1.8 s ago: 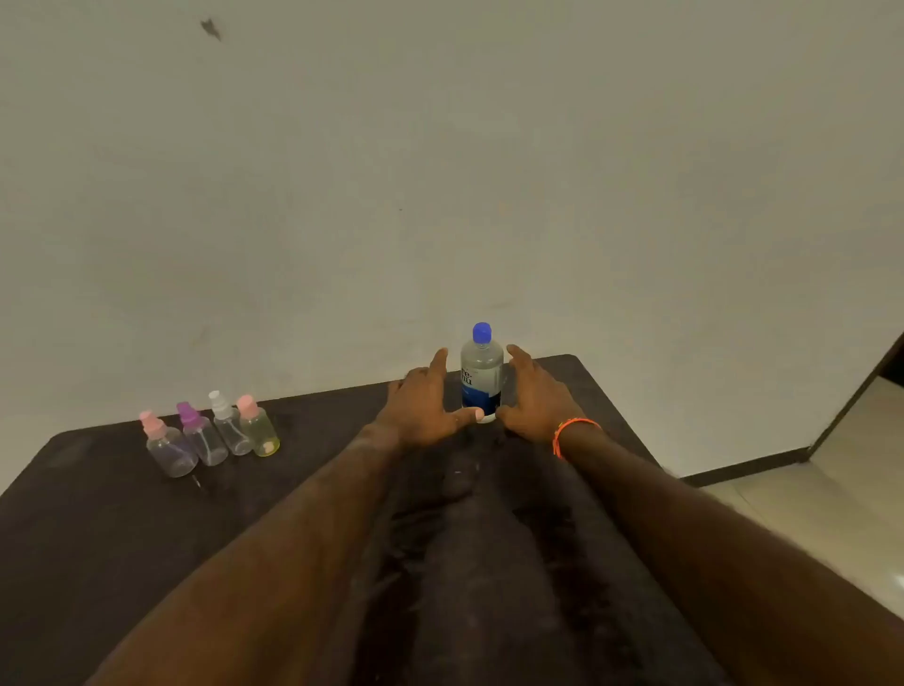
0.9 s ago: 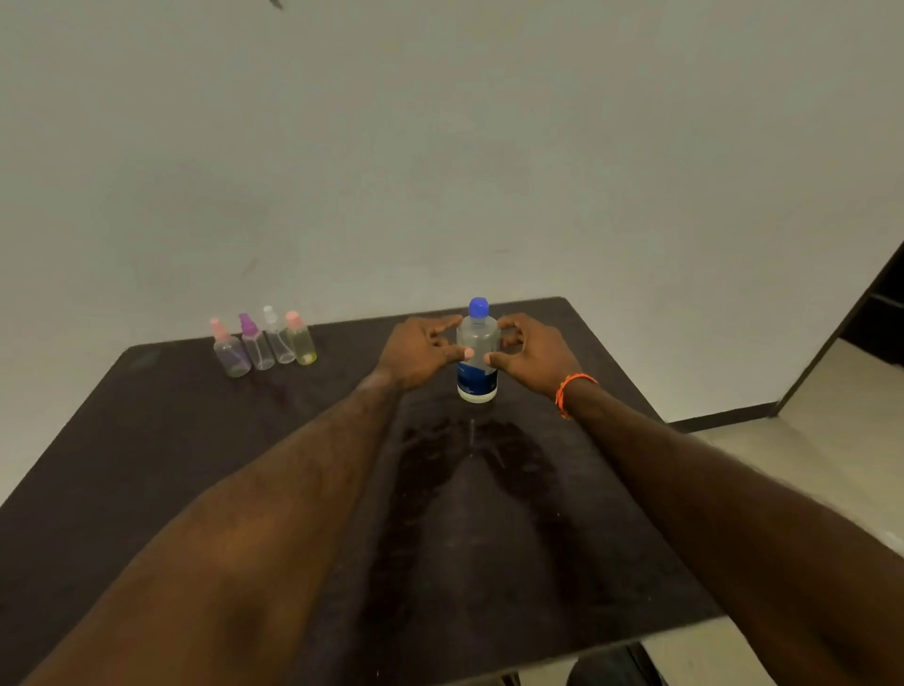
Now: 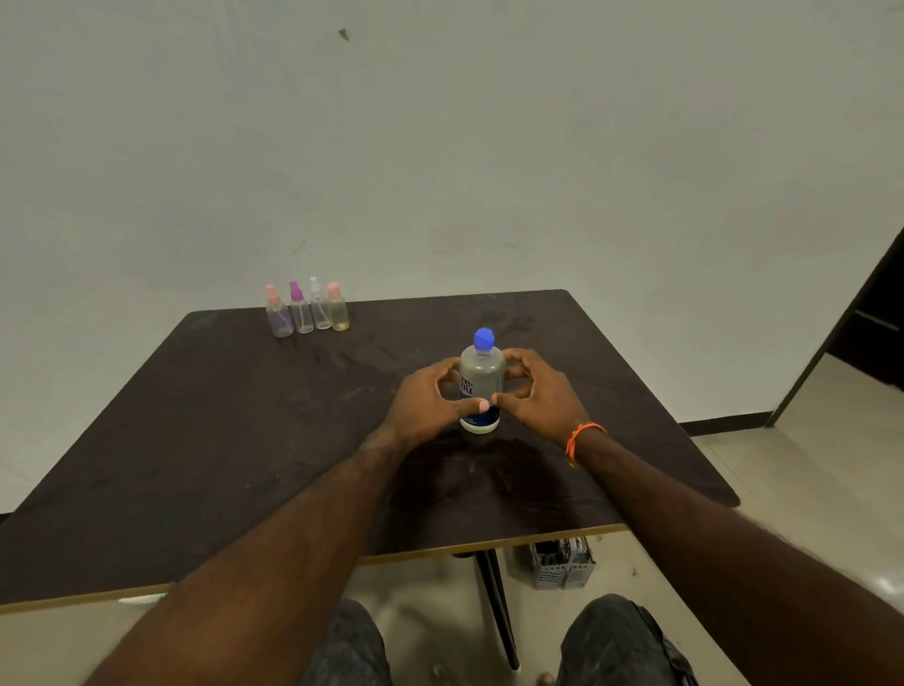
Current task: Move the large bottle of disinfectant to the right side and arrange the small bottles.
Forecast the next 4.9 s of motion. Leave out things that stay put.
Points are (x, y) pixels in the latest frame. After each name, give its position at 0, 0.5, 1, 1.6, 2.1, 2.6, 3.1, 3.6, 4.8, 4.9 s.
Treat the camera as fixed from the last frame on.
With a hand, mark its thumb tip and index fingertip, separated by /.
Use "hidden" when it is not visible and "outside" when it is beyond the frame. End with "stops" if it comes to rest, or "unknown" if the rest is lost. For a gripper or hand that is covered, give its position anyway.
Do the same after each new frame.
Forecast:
small yellowish bottle: (338, 313) (338, 313) (338, 313) (338, 313) (335, 312) (334, 326) (349, 364) (372, 414) stops
pink screw cap: (335, 290) (335, 290) (335, 290) (335, 290) (330, 292) (329, 303) (344, 338) (369, 386) stops
small slim clear bottle: (319, 310) (319, 310) (319, 310) (319, 310) (318, 311) (316, 326) (327, 367) (348, 414) stops
white spray top with tube: (315, 286) (315, 286) (315, 286) (315, 286) (314, 286) (312, 299) (322, 334) (343, 383) stops
small spray bottle with purple top: (301, 310) (301, 310) (301, 310) (301, 310) (300, 310) (298, 324) (306, 360) (317, 414) stops
small spray bottle with pink top: (278, 314) (278, 314) (278, 314) (278, 314) (280, 313) (279, 328) (281, 365) (290, 423) hidden hidden
left hand: (488, 406)/(473, 369) (489, 403)/(458, 347) (351, 384)/(314, 332) (281, 341)/(225, 307) (297, 325)/(289, 305) (305, 334)/(299, 325) (313, 374)/(308, 359) (328, 431)/(311, 414) (359, 416)/(281, 333) (394, 418)/(324, 330)
right hand: (494, 399)/(501, 361) (514, 371)/(514, 325) (348, 369)/(343, 319) (325, 333)/(356, 291) (314, 316)/(322, 295) (312, 327)/(316, 316) (324, 373)/(328, 354) (344, 420)/(345, 393) (394, 409)/(390, 368) (432, 396)/(417, 366)

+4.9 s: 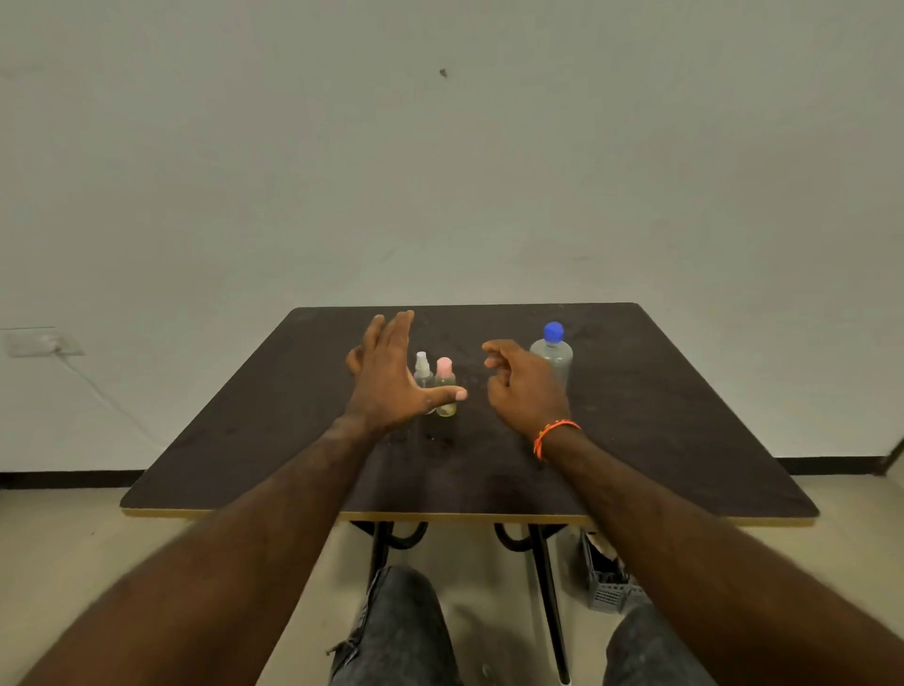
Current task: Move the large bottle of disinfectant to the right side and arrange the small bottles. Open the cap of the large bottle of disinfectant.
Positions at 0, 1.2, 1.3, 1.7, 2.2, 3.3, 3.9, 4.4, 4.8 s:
left hand: (470, 390)/(415, 313) (578, 367)/(541, 348) (580, 366)/(543, 346) (577, 365)/(544, 347) (579, 367)/(543, 348) (580, 371)/(541, 349) (580, 369)/(542, 344) stops
right hand: (504, 375)/(492, 349) (544, 332)/(545, 322) (551, 332)/(545, 320) (543, 335)/(544, 323) (541, 335)/(546, 325) (539, 335)/(548, 323) (538, 331)/(552, 329) (544, 335)/(546, 314) (559, 341)/(542, 328)

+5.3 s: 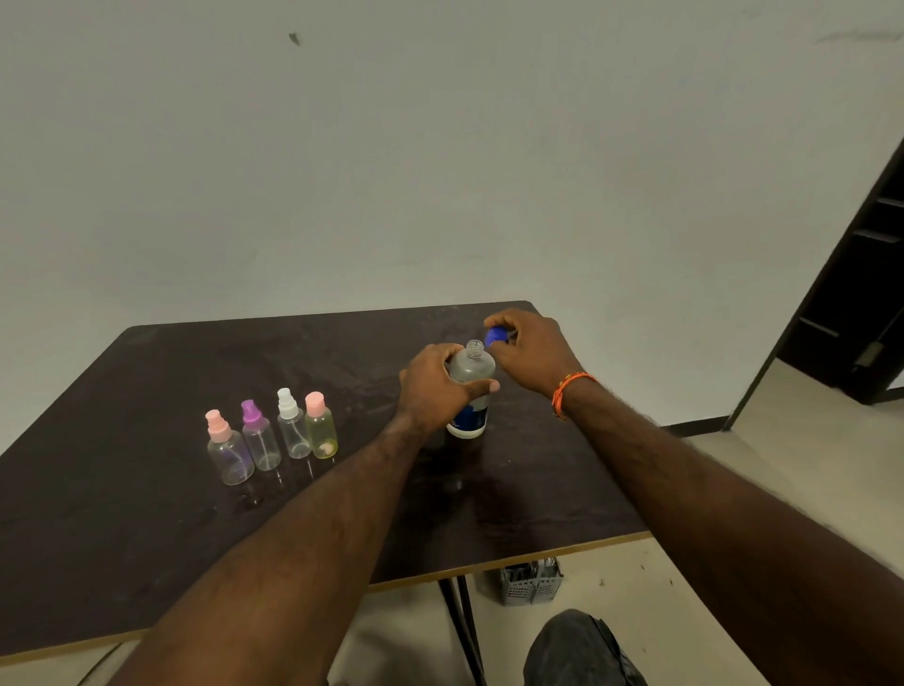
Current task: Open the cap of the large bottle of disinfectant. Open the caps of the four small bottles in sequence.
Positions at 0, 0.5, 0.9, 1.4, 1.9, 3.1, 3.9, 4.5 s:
large disinfectant bottle with blue label: (469, 392) (508, 360) stops
blue screw cap: (496, 337) (559, 406) (552, 411) stops
small yellowish bottle: (322, 431) (322, 431) (322, 431) (322, 431) (322, 431) (407, 434) stops
pink screw cap: (315, 403) (315, 403) (315, 403) (315, 403) hidden (405, 405) (401, 407) (399, 412)
left hand: (504, 385)/(474, 360) (537, 350)/(510, 341) (533, 355)/(493, 327) (499, 358)/(443, 314) (335, 407)/(318, 358) (408, 450)/(401, 404) (417, 435)/(404, 422) (413, 436)/(403, 423)
right hand: (498, 344)/(489, 326) (554, 414)/(557, 400) (541, 418)/(554, 398) (518, 391)/(535, 366) (372, 430)/(379, 393) (411, 443)/(421, 371) (403, 413)/(392, 399) (396, 427)/(384, 401)

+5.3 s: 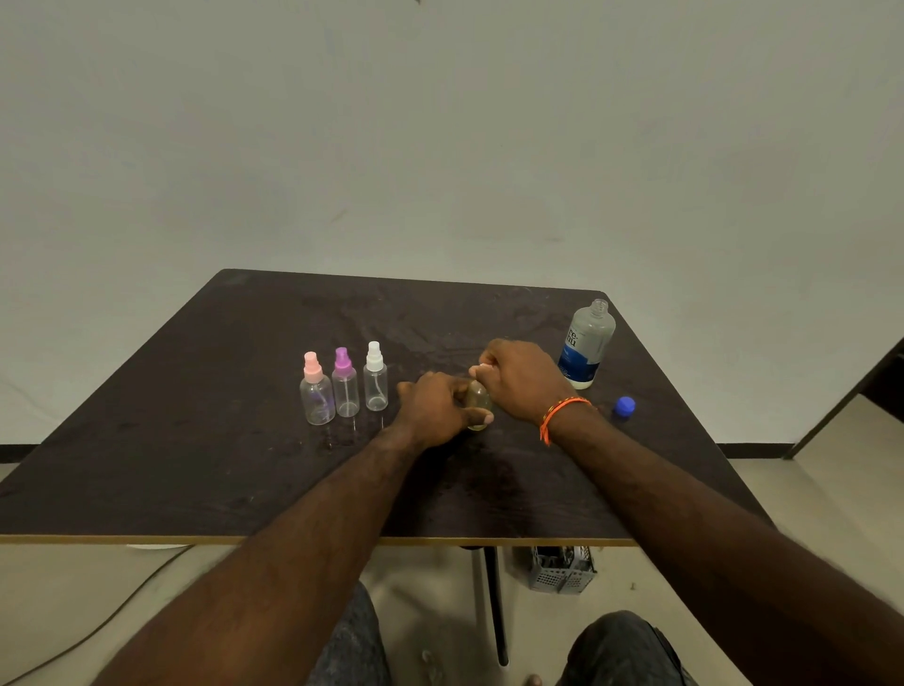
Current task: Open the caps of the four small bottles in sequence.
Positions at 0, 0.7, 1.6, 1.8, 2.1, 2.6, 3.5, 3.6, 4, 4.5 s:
small yellowish bottle: (477, 406) (478, 406) (480, 403) (480, 401) (479, 401) (484, 393) (482, 352) stops
pink screw cap: (477, 373) (483, 379) (511, 355) (564, 382) (595, 409) stops
left hand: (488, 409)/(474, 402) (488, 410)/(476, 402) (487, 409)/(475, 396) (489, 412)/(474, 399) (489, 412)/(475, 399) (491, 403)/(476, 396) (494, 371)/(456, 316) (491, 370)/(460, 315) (408, 347)/(401, 305) (379, 353)/(381, 350)
right hand: (476, 368)/(481, 368) (479, 389)/(468, 374) (521, 357)/(513, 348) (568, 386)/(565, 382) (592, 409)/(597, 404) (524, 398)/(520, 384) (508, 359)/(517, 335) (515, 354)/(520, 338) (434, 388)/(433, 363) (379, 384)/(386, 343)

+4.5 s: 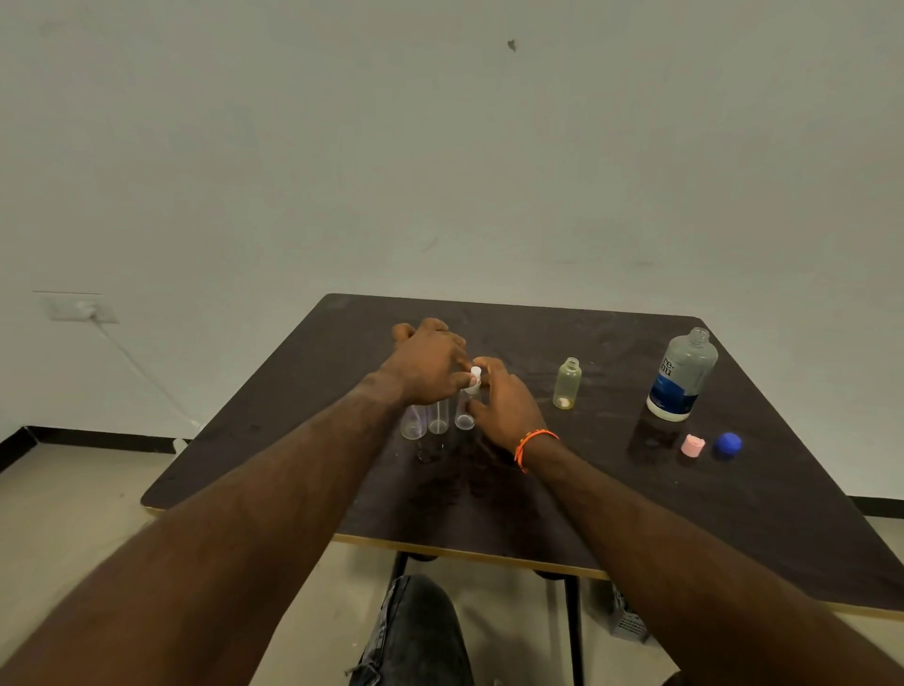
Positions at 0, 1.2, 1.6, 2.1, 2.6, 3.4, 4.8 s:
small slim clear bottle: (466, 405) (566, 436) (567, 437) (565, 437) (566, 437) (568, 435) (573, 433)
white spray top with tube: (475, 376) (573, 401) (574, 406) (570, 409) (574, 407) (578, 396) (688, 413)
left hand: (471, 374)/(471, 372) (572, 441)/(560, 426) (574, 438)/(560, 424) (569, 439)/(561, 426) (571, 439)/(559, 423) (567, 438)/(560, 423) (574, 440)/(561, 429)
right hand: (469, 403)/(476, 365) (561, 408)/(580, 414) (574, 418)/(564, 400) (570, 419)/(554, 410) (581, 416)/(561, 407) (562, 397)/(579, 381) (681, 412)/(686, 408)

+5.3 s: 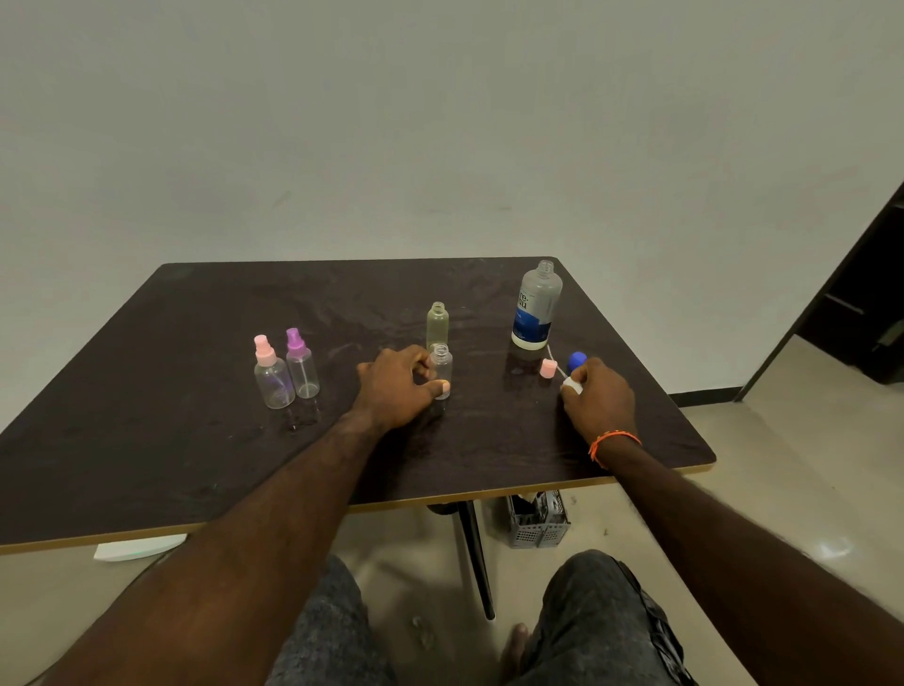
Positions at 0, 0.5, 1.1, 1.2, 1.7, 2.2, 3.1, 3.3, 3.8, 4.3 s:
small slim clear bottle: (439, 372) (439, 371) (403, 332) stops
white spray top with tube: (572, 385) (564, 385) (553, 386) stops
small spray bottle with purple top: (301, 365) (301, 365) (301, 365) (301, 365) (301, 365) (301, 365) (403, 377) (444, 384) stops
left hand: (446, 380)/(433, 370) (445, 377)/(431, 367) (408, 345)/(394, 343) (408, 344)/(395, 342) (408, 355)/(386, 315) (331, 325)/(311, 304) (407, 355)/(396, 349) (422, 390)/(432, 361) (451, 399)/(444, 374) (452, 396)/(445, 368)
right hand: (567, 386)/(575, 378) (524, 368)/(536, 345) (427, 382)/(414, 356) (427, 381)/(413, 358) (437, 377)/(430, 343) (389, 382)/(374, 360) (398, 386)/(409, 366) (438, 393)/(449, 371) (451, 386)/(451, 366) (442, 360)/(448, 355)

